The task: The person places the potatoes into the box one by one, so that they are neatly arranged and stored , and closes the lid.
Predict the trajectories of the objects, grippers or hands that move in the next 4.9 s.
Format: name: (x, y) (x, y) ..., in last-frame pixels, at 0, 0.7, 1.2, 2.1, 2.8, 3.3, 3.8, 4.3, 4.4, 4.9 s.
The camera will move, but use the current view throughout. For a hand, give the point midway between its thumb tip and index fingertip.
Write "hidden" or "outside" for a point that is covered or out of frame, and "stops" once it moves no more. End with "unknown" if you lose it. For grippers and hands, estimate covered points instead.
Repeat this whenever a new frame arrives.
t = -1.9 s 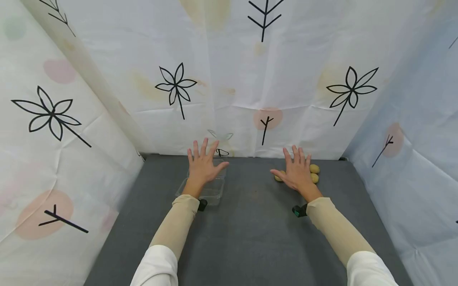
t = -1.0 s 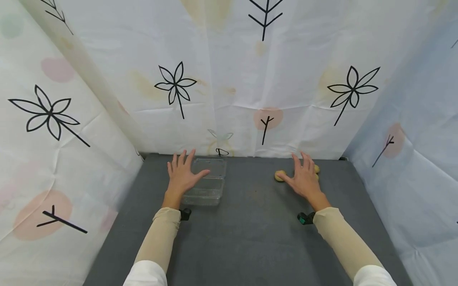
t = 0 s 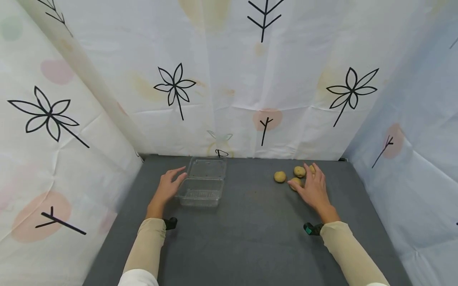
left hand: (183, 171) (180, 181) (180, 185) (181, 189) stops
right hand: (299, 174) (305, 180) (304, 183) (301, 185) (296, 182) stops

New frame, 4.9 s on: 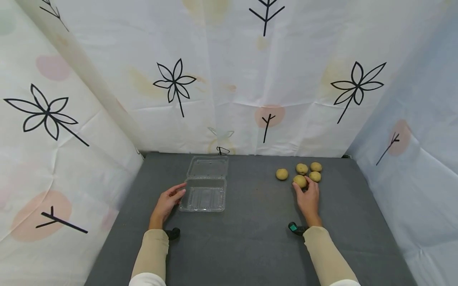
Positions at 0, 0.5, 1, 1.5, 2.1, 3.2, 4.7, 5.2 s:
small yellow potato: (300, 182) (300, 177) (298, 170) (291, 170) (279, 174) (254, 180) (229, 182) (219, 183)
right hand: (300, 181) (301, 177) (298, 170) (291, 169) (278, 173) (251, 181) (225, 183) (216, 184)

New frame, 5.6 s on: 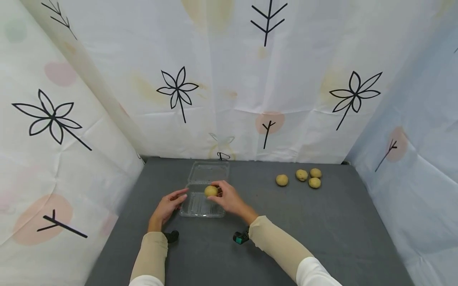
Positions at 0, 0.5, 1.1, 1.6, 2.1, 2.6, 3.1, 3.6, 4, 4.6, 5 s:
small yellow potato: (211, 191) (204, 191) (201, 192) (198, 196) (197, 197) (199, 201) (199, 195) (198, 199) stops
right hand: (208, 192) (200, 191) (196, 191) (194, 197) (193, 197) (195, 198) (196, 194) (197, 183) (202, 182) (206, 181) unknown

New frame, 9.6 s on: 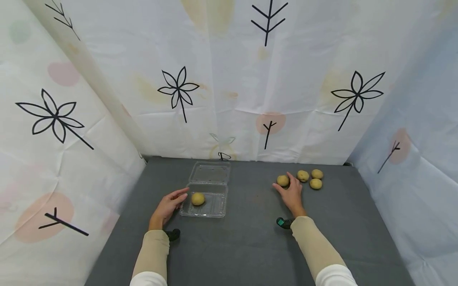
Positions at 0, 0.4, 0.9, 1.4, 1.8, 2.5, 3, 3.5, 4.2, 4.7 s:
small yellow potato: (283, 181) (283, 181) (282, 181) (282, 180) (283, 173) (275, 170) (269, 171) (263, 174) (251, 180) (241, 182)
right hand: (281, 179) (281, 179) (281, 179) (281, 177) (282, 171) (273, 168) (267, 169) (260, 172) (248, 178) (238, 180)

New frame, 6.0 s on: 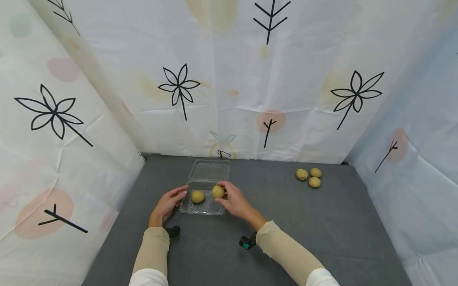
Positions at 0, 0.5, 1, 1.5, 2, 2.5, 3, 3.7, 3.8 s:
small yellow potato: (218, 192) (210, 196) (204, 197) (201, 200) (199, 199) (198, 200) (198, 203) (193, 205) (194, 206)
right hand: (215, 193) (206, 197) (201, 199) (197, 200) stops

